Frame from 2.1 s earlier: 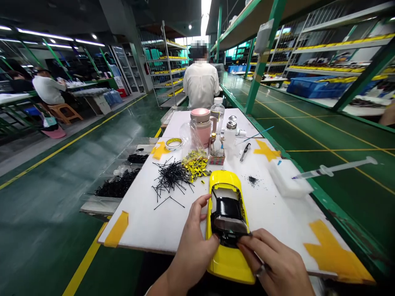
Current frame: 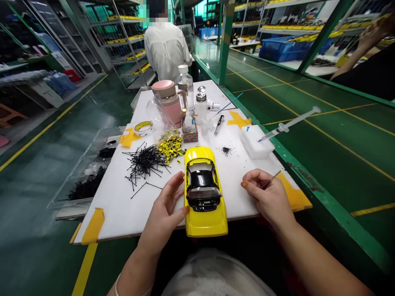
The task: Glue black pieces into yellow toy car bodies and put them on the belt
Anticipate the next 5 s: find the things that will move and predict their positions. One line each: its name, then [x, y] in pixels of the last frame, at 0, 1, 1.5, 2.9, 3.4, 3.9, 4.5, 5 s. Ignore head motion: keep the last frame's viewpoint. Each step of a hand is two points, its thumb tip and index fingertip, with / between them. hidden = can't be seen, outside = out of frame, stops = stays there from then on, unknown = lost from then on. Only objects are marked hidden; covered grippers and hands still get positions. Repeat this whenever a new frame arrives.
metal tweezers: [272, 178] [260, 154] [252, 156] [251, 162] [238, 176] [236, 176] [239, 176] [241, 191]
left hand: [191, 201]/[182, 174] [184, 189]/[179, 176] [183, 191]/[178, 178] [184, 191]/[178, 177] stops
right hand: [240, 181]/[243, 183] [241, 156]/[243, 156] [239, 157]/[234, 157] [237, 162]/[232, 164] [233, 181]/[222, 186] [228, 180]/[220, 188] [227, 180]/[224, 187] [237, 191]/[222, 183]

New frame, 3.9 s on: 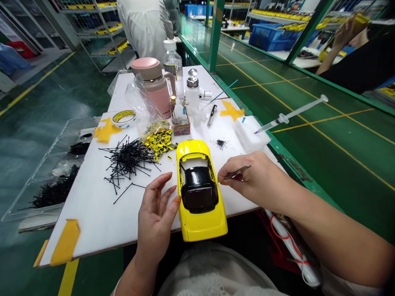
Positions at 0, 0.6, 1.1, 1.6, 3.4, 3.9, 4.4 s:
metal tweezers: [236, 173] [239, 173] [239, 188] [218, 207] hidden [248, 202] [240, 211]
right hand: [226, 177]/[219, 186] [226, 178]/[223, 186] [235, 188]/[219, 180] [230, 200]/[217, 183] unknown

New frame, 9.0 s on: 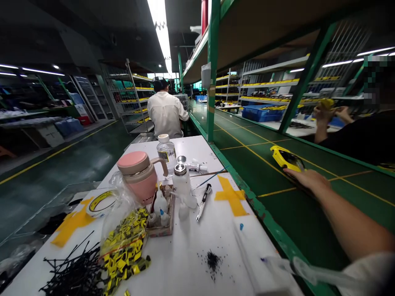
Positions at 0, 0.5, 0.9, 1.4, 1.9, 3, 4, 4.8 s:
clear glue syringe: [321, 275] [321, 275] [321, 275] [321, 275] [285, 244] hidden hidden hidden

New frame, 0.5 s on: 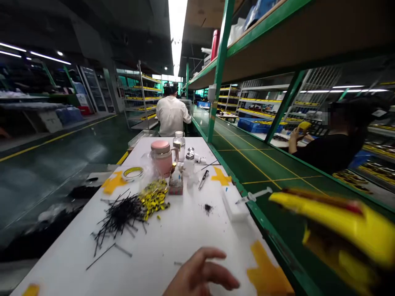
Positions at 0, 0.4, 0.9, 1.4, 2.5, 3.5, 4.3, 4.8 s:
yellow toy car body: hidden outside [183, 255] [182, 253] stops
metal tweezers: hidden hidden [305, 216] [248, 191] [269, 253] [225, 292] [224, 295] [250, 282]
clear glue syringe: [254, 196] [254, 196] [254, 196] [246, 187] [251, 265] outside outside [228, 295]
thin black plastic rod: [100, 257] [100, 257] [100, 257] [100, 257] [100, 257] [100, 257] [100, 257] [109, 255]
left hand: [205, 276]/[232, 267] outside [177, 265]/[167, 229] [168, 290]/[180, 253] [177, 273]/[201, 264] [166, 230]/[168, 238] [154, 227]/[156, 231] [106, 257]/[105, 259]

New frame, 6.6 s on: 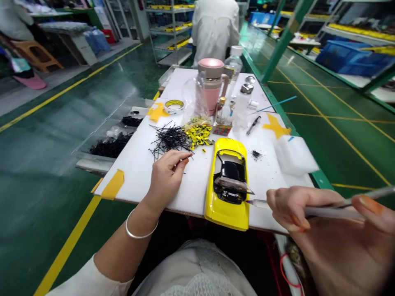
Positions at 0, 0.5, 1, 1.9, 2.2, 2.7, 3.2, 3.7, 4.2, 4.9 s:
metal tweezers: [352, 200] hidden hidden [377, 203] outside [376, 145] [290, 272] [274, 224] [257, 214] [276, 225]
clear glue syringe: [318, 211] [341, 212] [365, 213] [325, 204] [363, 203] [348, 148] [360, 151] stops
thin black plastic rod: [191, 155] [168, 161] [190, 154] [200, 154] [199, 155] [183, 154] [250, 242] [250, 204] [242, 198] [252, 195]
left hand: [186, 160]/[194, 155] [183, 159]/[191, 155] [184, 159]/[190, 155] [188, 159]/[188, 156] [187, 160]/[188, 156] [176, 158]/[174, 155] [228, 236]/[242, 241] [205, 191]/[207, 179] [211, 186]/[210, 169] [218, 191]/[215, 159]

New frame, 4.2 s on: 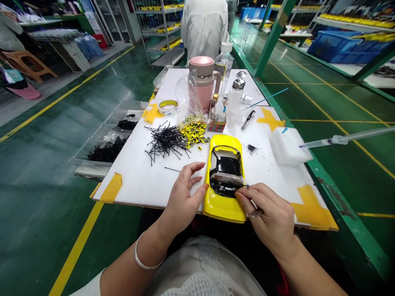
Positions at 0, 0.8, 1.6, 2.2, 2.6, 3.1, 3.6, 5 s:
metal tweezers: [253, 206] [272, 216] [268, 207] [349, 174] [312, 172] [290, 162] stops
thin black plastic rod: [236, 192] [244, 188] [241, 193] hidden hidden hidden hidden hidden
left hand: [208, 183]/[205, 166] [214, 187]/[210, 156] [214, 187]/[208, 157] [212, 181]/[205, 159] [211, 182]/[203, 159] [210, 182]/[201, 160] stops
right hand: [241, 193]/[236, 194] [252, 197]/[245, 192] [249, 198]/[240, 197] [339, 159]/[301, 166] [285, 165]/[282, 163] [273, 157]/[268, 155] stops

